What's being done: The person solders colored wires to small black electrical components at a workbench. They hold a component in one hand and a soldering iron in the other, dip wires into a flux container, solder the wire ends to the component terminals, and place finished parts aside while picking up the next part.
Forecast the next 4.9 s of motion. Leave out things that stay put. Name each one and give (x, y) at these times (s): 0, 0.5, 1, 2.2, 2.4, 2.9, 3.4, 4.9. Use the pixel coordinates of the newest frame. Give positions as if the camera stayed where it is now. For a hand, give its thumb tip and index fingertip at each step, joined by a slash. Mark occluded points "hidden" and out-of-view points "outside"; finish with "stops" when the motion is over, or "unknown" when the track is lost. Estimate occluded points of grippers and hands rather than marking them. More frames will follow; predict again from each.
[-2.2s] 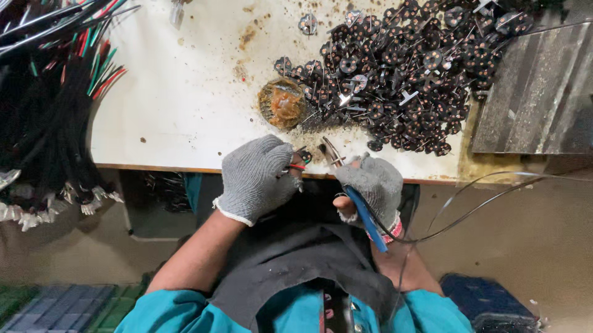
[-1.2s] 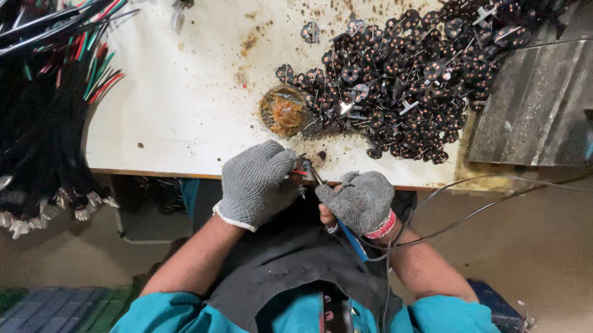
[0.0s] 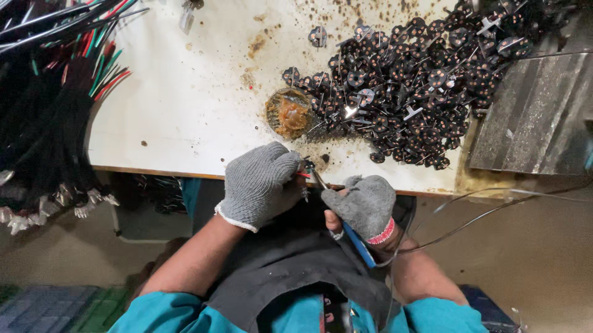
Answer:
blue-handled soldering iron: (345, 222) (343, 223) (351, 206) (357, 202) (362, 196) (357, 186) (355, 193) (351, 191)
black cable with colored wires: (297, 174) (297, 174) (296, 173) (298, 174) (297, 173) (299, 174) (300, 186) (245, 116)
small round black component: (307, 166) (308, 166) (308, 165) (308, 165) (308, 165) (309, 167) (311, 174) (252, 79)
left hand: (300, 179)/(295, 171) (301, 181)/(298, 169) (299, 178)/(296, 170) (300, 178)/(296, 169) (299, 178)/(299, 168) (299, 180)/(297, 170) (301, 195)/(299, 181) (268, 121)/(258, 121)
right hand: (328, 209)/(329, 202) (326, 206)/(328, 198) (330, 190)/(335, 179) (334, 193)/(343, 180) (339, 178)/(344, 167) (317, 178)/(321, 169) (317, 185)/(325, 181) (324, 165)/(325, 162)

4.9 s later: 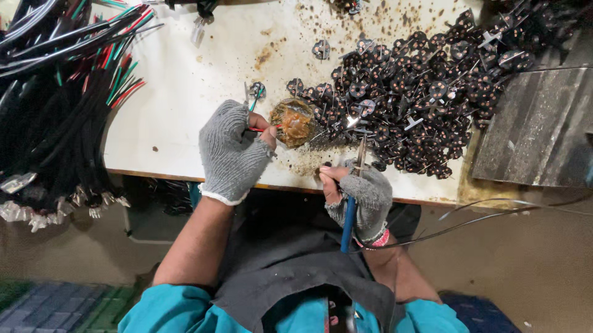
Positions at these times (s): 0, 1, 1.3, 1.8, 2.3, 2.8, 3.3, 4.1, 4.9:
blue-handled soldering iron: (352, 199) (349, 204) (339, 195) (340, 198) (339, 200) (357, 225) (343, 231) (350, 230) (352, 232)
black cable with colored wires: (250, 125) (297, 209) (295, 181) (297, 178) (298, 178) (301, 176) stops
small round black component: (258, 90) (315, 191) (312, 175) stops
left hand: (272, 130)/(262, 130) (300, 229)/(295, 219) (300, 187)/(295, 180) (305, 182)/(298, 175) stops
right hand: (325, 173)/(327, 170) (320, 192)/(322, 187) (324, 179)/(316, 168) (311, 186)/(320, 170) (309, 184)/(319, 172) (329, 221)/(334, 194) (327, 204)/(331, 207) (333, 213)/(332, 200) (335, 215)/(329, 205)

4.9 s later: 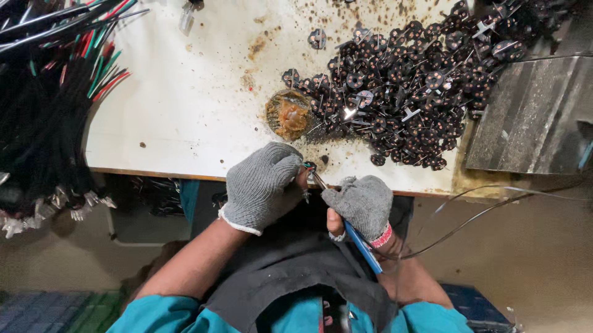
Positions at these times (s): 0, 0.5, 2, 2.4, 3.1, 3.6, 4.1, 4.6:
blue-handled soldering iron: (348, 225) (348, 226) (379, 204) (350, 195) (334, 190) (358, 198) (338, 198) (344, 192)
black cable with colored wires: (299, 169) (299, 170) (301, 169) (302, 170) (301, 170) (301, 171) (267, 185) (260, 3)
small round black component: hidden hidden (335, 170) (325, 173) (328, 152) (330, 159) (332, 154) (326, 155)
left hand: (305, 173)/(298, 170) (305, 173)/(298, 170) (306, 171)/(299, 166) (305, 170)/(298, 167) (306, 172)/(299, 166) (304, 172)/(299, 166) (266, 200)/(266, 179) (233, 41)/(219, 52)
right hand: (331, 209)/(324, 198) (329, 205)/(328, 195) (355, 178)/(357, 173) (330, 169)/(330, 165) (321, 180)/(321, 171) (333, 177)/(338, 179) (320, 181)/(316, 175) (340, 174)/(340, 168)

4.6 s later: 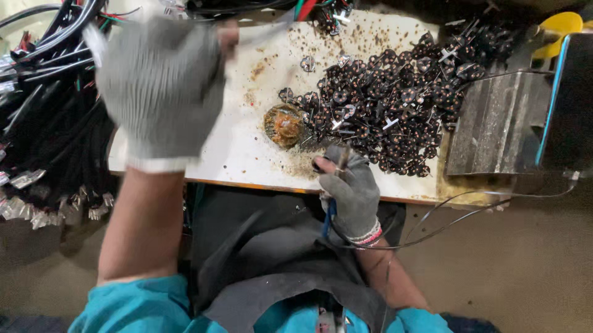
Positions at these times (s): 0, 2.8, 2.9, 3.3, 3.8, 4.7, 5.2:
bundle of black cables with white connectors: (54, 134) hidden hidden hidden (72, 127) (131, 122) (112, 133)
right hand: (330, 180)/(329, 174) (322, 171)/(313, 165) (322, 172)/(313, 165) (322, 169)/(314, 166) (319, 173)/(313, 164) (320, 175)/(315, 167) (320, 170)/(316, 167)

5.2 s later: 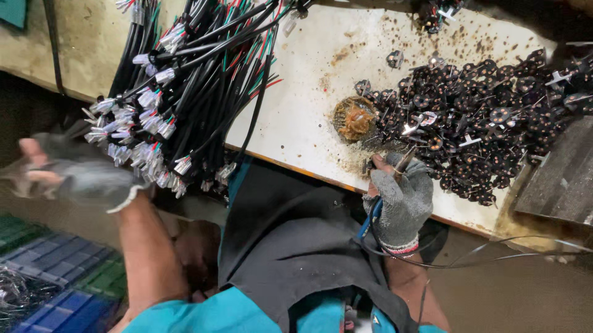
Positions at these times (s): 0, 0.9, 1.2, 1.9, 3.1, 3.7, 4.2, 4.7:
blue-handled soldering iron: (380, 198) (381, 196) (381, 198) (380, 199) (382, 200) (382, 200) (385, 205) (392, 243)
black cable with colored wires: (257, 111) (257, 111) (257, 111) (257, 111) (257, 111) (258, 97) (289, 187) (318, 220)
bundle of black cables with white connectors: (185, 93) (192, 85) (186, 82) (180, 85) (219, 84) stops
left hand: (11, 181)/(7, 134) (96, 170)/(84, 135) (90, 161)/(106, 108) (121, 158)/(121, 144) (278, 128)/(265, 90) (260, 110)/(248, 90) (292, 186)/(305, 166) (306, 230)/(322, 206)
right hand: (377, 174)/(374, 171) (376, 175)/(374, 171) (378, 174)/(375, 172) (380, 176)/(374, 172) (371, 177)/(374, 169) (372, 176)/(373, 169) (370, 185)/(377, 184) (348, 232)/(347, 219)

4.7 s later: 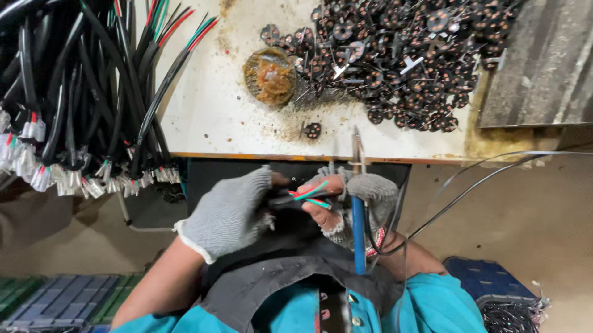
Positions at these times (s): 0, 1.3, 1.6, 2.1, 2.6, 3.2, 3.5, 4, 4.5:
blue-handled soldering iron: (358, 202) (370, 178) (369, 180) (365, 177) (384, 181) (346, 162) (339, 167) (356, 198) (350, 201)
black cable with colored wires: (276, 200) (273, 186) (274, 189) (270, 179) (251, 198) (216, 110) (244, 164) (273, 158) (277, 159)
left hand: (267, 214)/(277, 183) (302, 186)/(303, 178) (295, 181)/(296, 180) (299, 173)/(293, 171) (280, 181)/(280, 176) (250, 99)/(234, 98) (278, 154)/(270, 149) (290, 167)/(291, 143) (295, 164)/(289, 143)
right hand: (308, 204)/(304, 191) (321, 183)/(325, 175) (319, 180)/(321, 174) (316, 170)/(320, 170) (330, 163)/(330, 161) (321, 147)/(324, 144) (301, 160)/(319, 149) (330, 188)/(332, 175) (331, 188)/(326, 173)

